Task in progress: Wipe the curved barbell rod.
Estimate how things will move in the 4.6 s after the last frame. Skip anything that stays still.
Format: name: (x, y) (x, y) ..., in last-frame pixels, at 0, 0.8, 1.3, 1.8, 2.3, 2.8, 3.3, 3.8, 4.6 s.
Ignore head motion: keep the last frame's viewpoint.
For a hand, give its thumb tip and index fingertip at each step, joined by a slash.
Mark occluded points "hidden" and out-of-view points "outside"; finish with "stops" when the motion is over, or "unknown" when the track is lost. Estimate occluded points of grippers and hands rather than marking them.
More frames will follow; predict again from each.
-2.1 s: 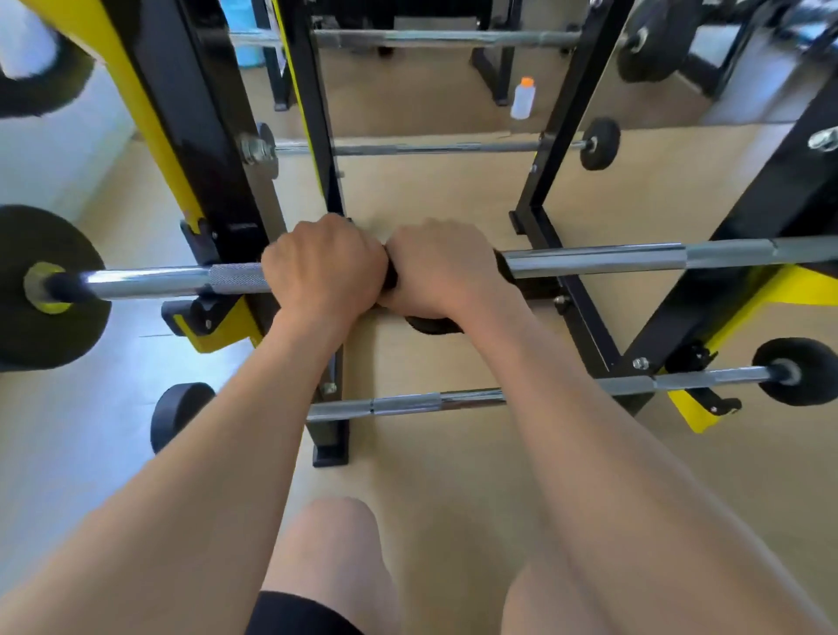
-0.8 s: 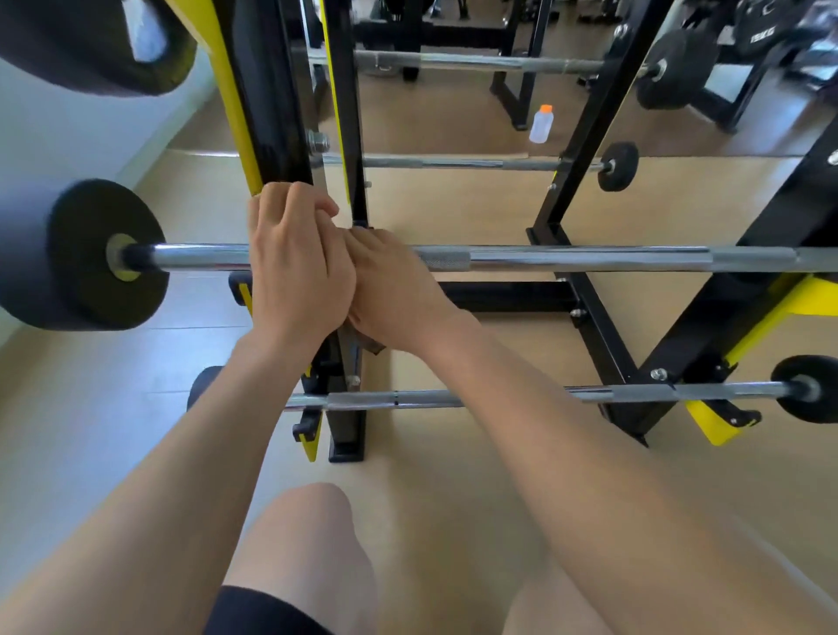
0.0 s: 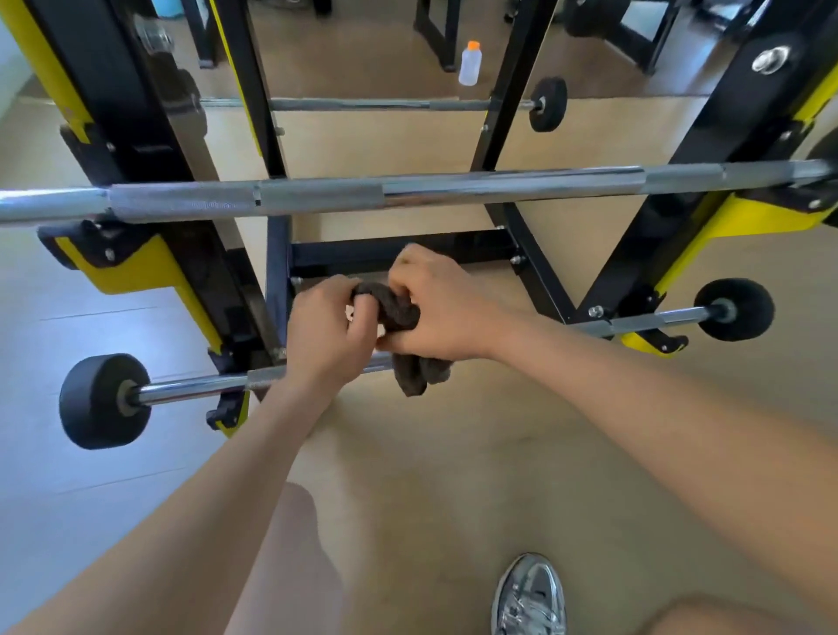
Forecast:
yellow and dark gray cloth: (403, 334) (395, 374) (313, 365) (428, 350) (517, 347) (530, 347) (590, 329) (635, 319) (687, 301)
left hand: (366, 292)/(375, 319) (324, 345)/(319, 326) (206, 359)/(221, 353) (279, 342)/(296, 348) (422, 346)/(426, 329) (495, 316)/(497, 322) (550, 315)/(542, 328) (561, 317)/(567, 323) (557, 349)/(562, 330)
right hand: (377, 341)/(404, 311) (349, 352)/(380, 355) (246, 375)/(246, 361) (385, 366)/(389, 353) (496, 352)/(491, 336) (463, 361)/(461, 331) (589, 329)/(607, 319) (653, 322)/(632, 324) (645, 315)/(671, 307)

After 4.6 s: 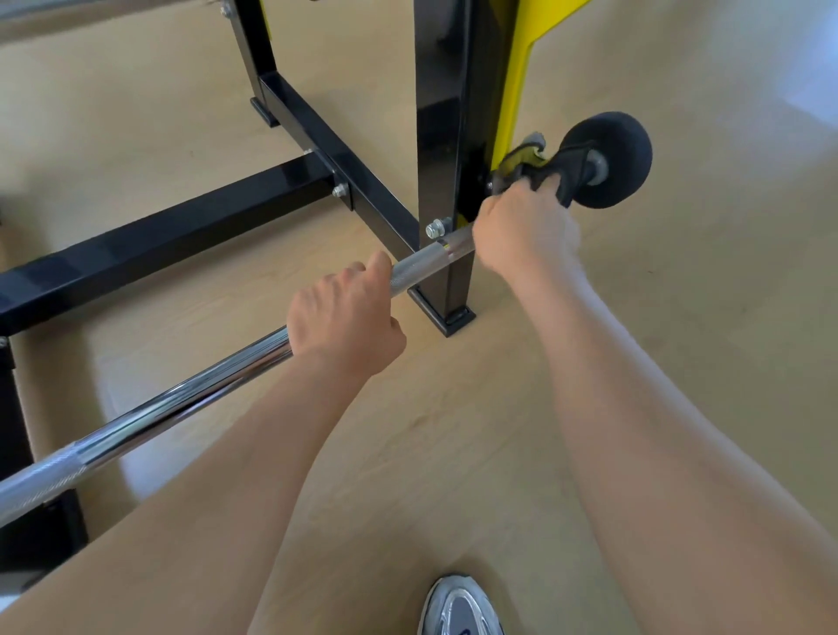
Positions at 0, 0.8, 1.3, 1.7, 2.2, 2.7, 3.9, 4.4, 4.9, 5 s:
yellow and dark gray cloth: (540, 170) (380, 260) (395, 255) (424, 239) (431, 232) (408, 253) (471, 223) (470, 221) (423, 260) (403, 276)
left hand: (385, 310)/(378, 281) (364, 315)/(363, 289) (304, 329)/(282, 343) (308, 339)/(286, 345) (315, 320)/(312, 331) (332, 326)/(314, 330) (354, 307)/(338, 309) (332, 311)/(332, 326) (341, 307)/(335, 313) (343, 318)/(334, 311)
right hand: (493, 212)/(525, 186) (406, 265)/(390, 259) (424, 263)/(406, 237) (448, 258)/(437, 229) (458, 264)/(442, 230) (447, 255)/(426, 225) (466, 253)/(474, 214) (453, 259)/(458, 226) (419, 300)/(417, 247) (408, 311)/(406, 259)

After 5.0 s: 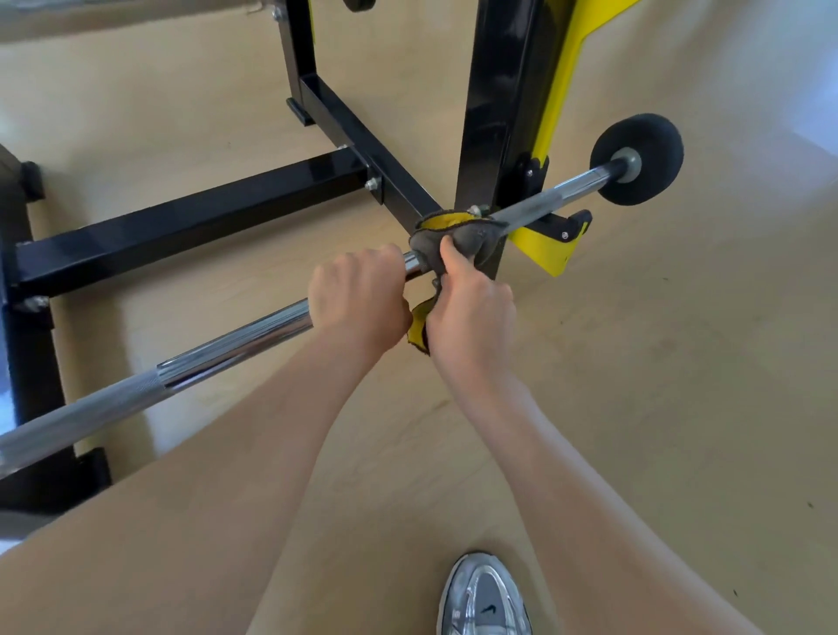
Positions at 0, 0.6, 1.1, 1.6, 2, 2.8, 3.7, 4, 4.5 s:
yellow and dark gray cloth: (452, 245) (85, 398) outside outside outside (84, 397) (69, 418) outside outside
left hand: (389, 285)/(382, 276) (20, 374)/(41, 378) outside outside outside (54, 453)/outside outside outside outside
right hand: (454, 278)/(455, 229) (114, 433)/(87, 443) outside outside (5, 463)/outside (105, 413)/(81, 381) (51, 417)/(85, 387) outside outside

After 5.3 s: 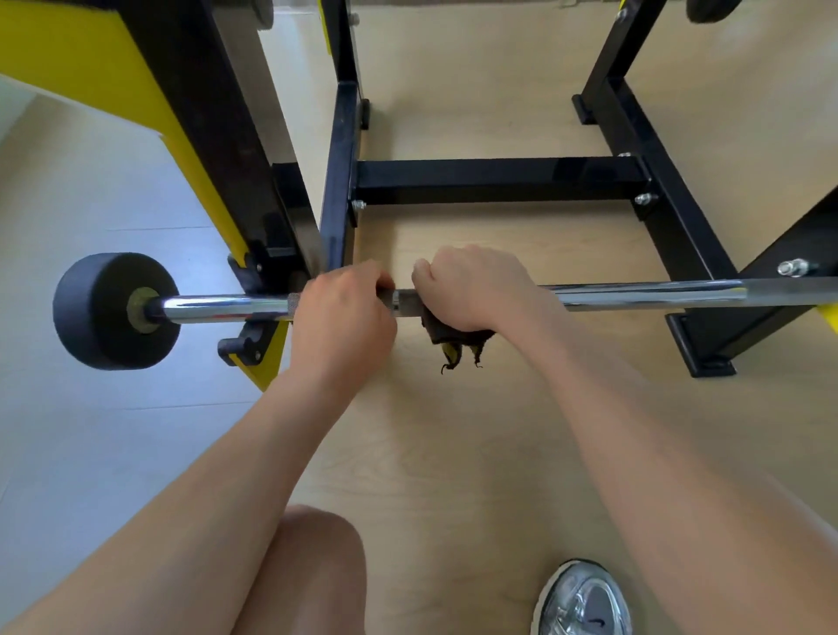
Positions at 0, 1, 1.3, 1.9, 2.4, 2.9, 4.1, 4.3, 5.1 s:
yellow and dark gray cloth: (456, 334) (444, 307) (547, 318) hidden hidden hidden hidden hidden hidden
left hand: (371, 293)/(390, 291) (412, 317)/(387, 312) (514, 325)/(496, 290) unknown
right hand: (423, 263)/(445, 294) (426, 274)/(424, 292) (532, 261)/(500, 249) unknown

